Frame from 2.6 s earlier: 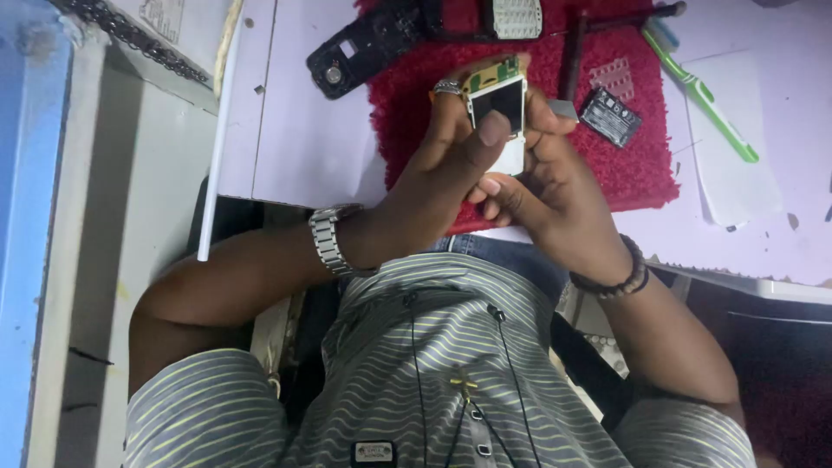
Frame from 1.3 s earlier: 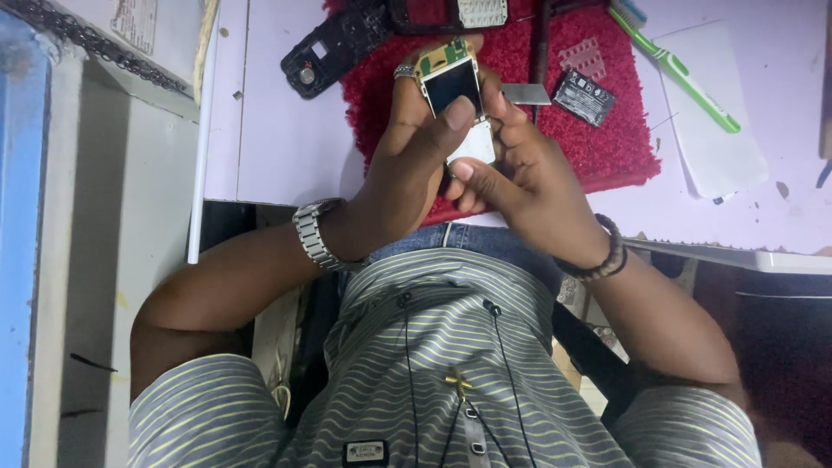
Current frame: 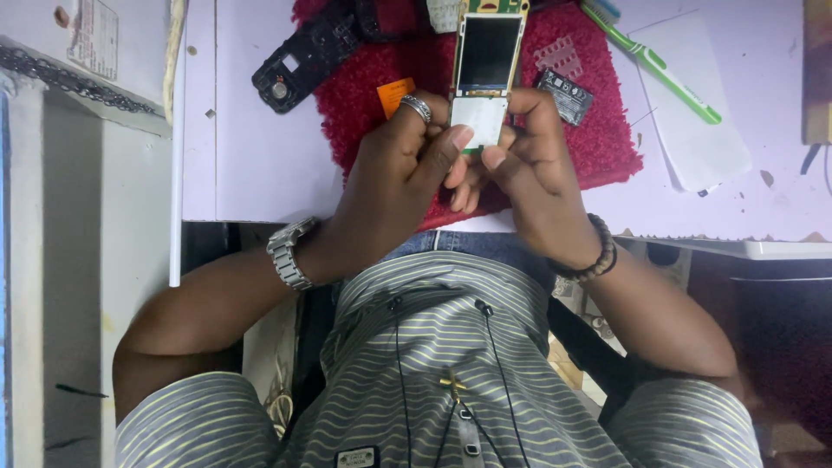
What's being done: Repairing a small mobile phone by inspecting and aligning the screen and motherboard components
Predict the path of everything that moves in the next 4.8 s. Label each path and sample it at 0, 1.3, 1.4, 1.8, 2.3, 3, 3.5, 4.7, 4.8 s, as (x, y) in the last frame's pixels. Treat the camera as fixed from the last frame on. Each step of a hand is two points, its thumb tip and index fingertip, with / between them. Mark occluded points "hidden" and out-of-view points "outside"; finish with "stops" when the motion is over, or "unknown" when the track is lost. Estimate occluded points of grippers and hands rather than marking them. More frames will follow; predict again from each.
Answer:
phone circuit board with screen: (486, 73) (482, 75) (484, 76) (482, 76) (481, 78) (482, 77) (488, 73) (415, 118) (416, 120)
white keypad membrane sheet: (478, 121) (476, 126) (477, 127) (478, 128) (478, 125) (474, 128) (482, 125) (438, 158) (439, 160)
left hand: (469, 136)/(459, 147) (461, 135)/(465, 133) (460, 138)/(462, 134) (464, 143)/(469, 145) (469, 147)/(464, 149) (460, 147)/(458, 139) (455, 145)/(472, 136) (386, 111)/(440, 72) (378, 101)/(441, 77)
right hand: (490, 148)/(486, 115) (501, 143)/(476, 117) (510, 140)/(481, 121) (500, 144)/(482, 121) (486, 147)/(479, 120) (491, 153)/(477, 114) (495, 141)/(486, 109) (450, 177)/(498, 77) (449, 182)/(483, 93)

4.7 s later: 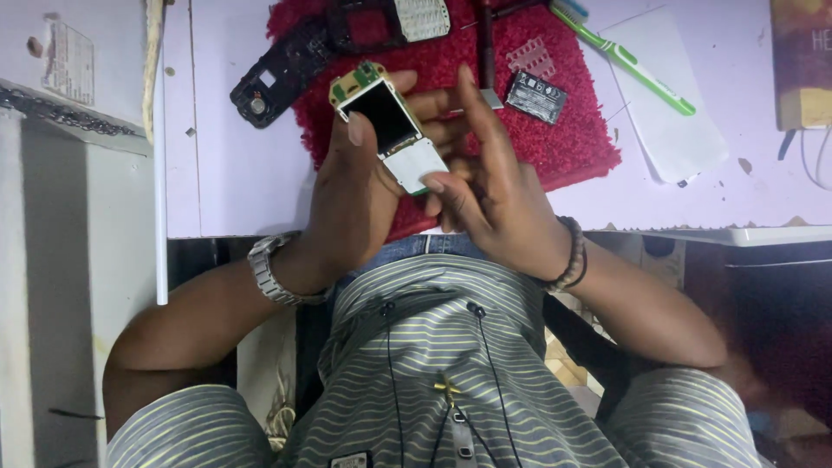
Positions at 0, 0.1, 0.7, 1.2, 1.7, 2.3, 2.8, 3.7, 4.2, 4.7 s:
phone circuit board with screen: (389, 127) (390, 129) (416, 148) (414, 147) (416, 145) (386, 125) (378, 124) (373, 124) stops
white keypad membrane sheet: (415, 165) (416, 167) (427, 187) (425, 186) (426, 184) (410, 156) (406, 154) stops
clear perforated plastic keypad frame: (530, 57) (530, 57) (548, 68) (539, 66) (521, 86) (485, 113) (442, 123) (414, 150) (411, 152) (402, 152)
left hand: (356, 123)/(412, 81) (350, 112)/(414, 85) (389, 121)/(451, 121) (385, 116)/(447, 118) (386, 118)/(447, 118) (348, 111)/(406, 83) (341, 113)/(398, 81) (336, 118)/(391, 83) stops
right hand: (429, 183)/(468, 83) (428, 188)/(453, 100) (551, 66)/(541, 11) (561, 59)/(549, 52) (544, 76)/(526, 74) (517, 102)/(487, 86) (469, 152)/(462, 81) (412, 184)/(449, 112) (407, 185)/(437, 121) (404, 183)/(420, 153)

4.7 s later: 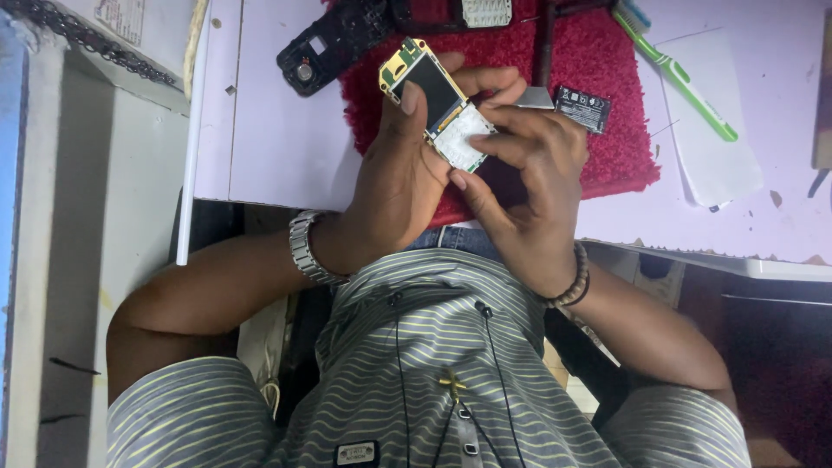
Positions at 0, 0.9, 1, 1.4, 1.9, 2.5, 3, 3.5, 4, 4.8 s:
phone circuit board with screen: (435, 104) (438, 107) (438, 107) (436, 105) (437, 106) (449, 132) (471, 134) (470, 130) stops
white keypad membrane sheet: (460, 138) (464, 141) (464, 141) (464, 140) (469, 137) (486, 157) (514, 171) (515, 168) (514, 168) (505, 164)
clear perforated plastic keypad frame: (464, 138) (468, 142) (467, 142) (459, 141) (461, 140) (491, 150) (528, 164) (527, 162) (527, 161) (518, 156)
left hand: (409, 96)/(463, 64) (432, 108)/(458, 67) (427, 108)/(462, 66) (427, 110)/(455, 68) (465, 149)/(460, 68) (481, 173)/(490, 99) (497, 168)/(518, 151) (497, 165)/(517, 143) (495, 166)/(515, 143) (496, 160)/(511, 138)
right hand: (454, 171)/(476, 141) (451, 176)/(476, 140) (451, 176)/(474, 142) (458, 174)/(479, 143) (462, 173)/(482, 144) (488, 173)/(502, 166) (507, 182)/(525, 174) (508, 181)/(526, 171) (508, 179)/(525, 172) (518, 175)/(521, 170)

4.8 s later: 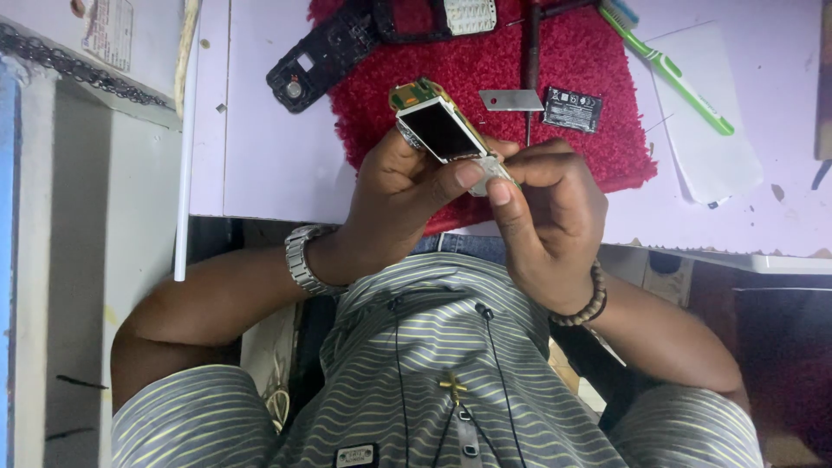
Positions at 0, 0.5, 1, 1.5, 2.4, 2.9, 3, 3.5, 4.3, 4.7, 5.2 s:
phone circuit board with screen: (450, 138) (450, 136) (456, 140) (463, 153) (461, 96) (468, 96) (471, 96) (480, 101) stops
white keypad membrane sheet: (489, 174) (487, 175) (489, 176) (491, 190) (487, 135) (493, 138) (495, 139) (497, 145) stops
clear perforated plastic keypad frame: (489, 174) (486, 175) (490, 176) (492, 190) (478, 178) (515, 191) stops
left hand: (478, 172)/(494, 148) (479, 172)/(493, 151) (478, 168)/(478, 152) (486, 182)/(485, 163) (448, 132)/(475, 108) (466, 145)/(479, 113) (468, 146)/(484, 113) (471, 149)/(492, 117) (470, 148)/(490, 113) (468, 148)/(491, 119) (473, 152)/(492, 121)
right hand: (502, 185)/(506, 179) (499, 183)/(505, 184) (499, 173)/(531, 161) (503, 172)/(515, 181) (498, 148)/(520, 111) (538, 128)/(545, 108) (533, 131)/(540, 113) (515, 132)/(528, 115) (508, 131)/(526, 111) (511, 130)/(525, 118) (516, 131)/(530, 133)

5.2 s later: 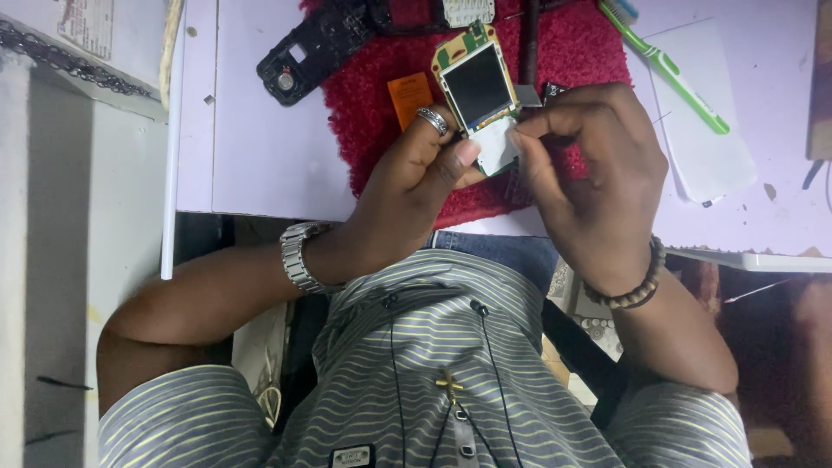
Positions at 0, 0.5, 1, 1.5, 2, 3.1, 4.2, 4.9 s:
phone circuit board with screen: (482, 99) (481, 99) (476, 95) (472, 90) (467, 91) (484, 101) (486, 103) (487, 110)
white keypad membrane sheet: (497, 144) (494, 145) (490, 145) (485, 153) (536, 151) (502, 156) (496, 158) (495, 162)
left hand: (474, 148)/(493, 117) (472, 146)/(493, 118) (470, 139)/(490, 118) (456, 128)/(489, 101) (454, 130)/(491, 106) (465, 145)/(487, 143) (474, 165)/(495, 144) (476, 165)/(501, 144)
right hand: (519, 127)/(533, 130) (513, 124)/(533, 131) (511, 127)/(532, 131) (508, 144)/(523, 162) (569, 132)/(590, 130) (513, 139)/(533, 133) (512, 137)/(525, 140) (510, 140)/(524, 144)

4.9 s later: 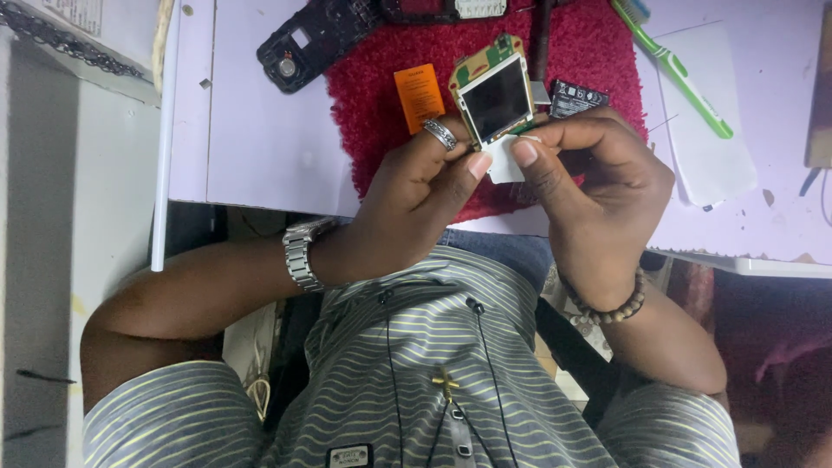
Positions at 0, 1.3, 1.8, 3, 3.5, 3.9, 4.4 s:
phone circuit board with screen: (501, 107) (495, 114) (495, 117) (492, 118) (497, 97) (519, 76) (533, 69)
white keypad membrane sheet: (506, 160) (500, 164) (497, 163) (505, 162) (501, 148) (503, 133) (508, 125)
left hand: (488, 163)/(513, 142) (483, 165)/(485, 178) (481, 167)/(491, 174) (478, 164)/(473, 182) (481, 138)/(506, 126) (482, 144)/(490, 90) (480, 138)/(494, 117)
right hand: (521, 138)/(535, 143) (515, 146)/(534, 146) (509, 149)/(532, 150) (502, 146)/(584, 124) (521, 120)/(531, 106) (534, 112)/(543, 114) (544, 110)/(549, 108)

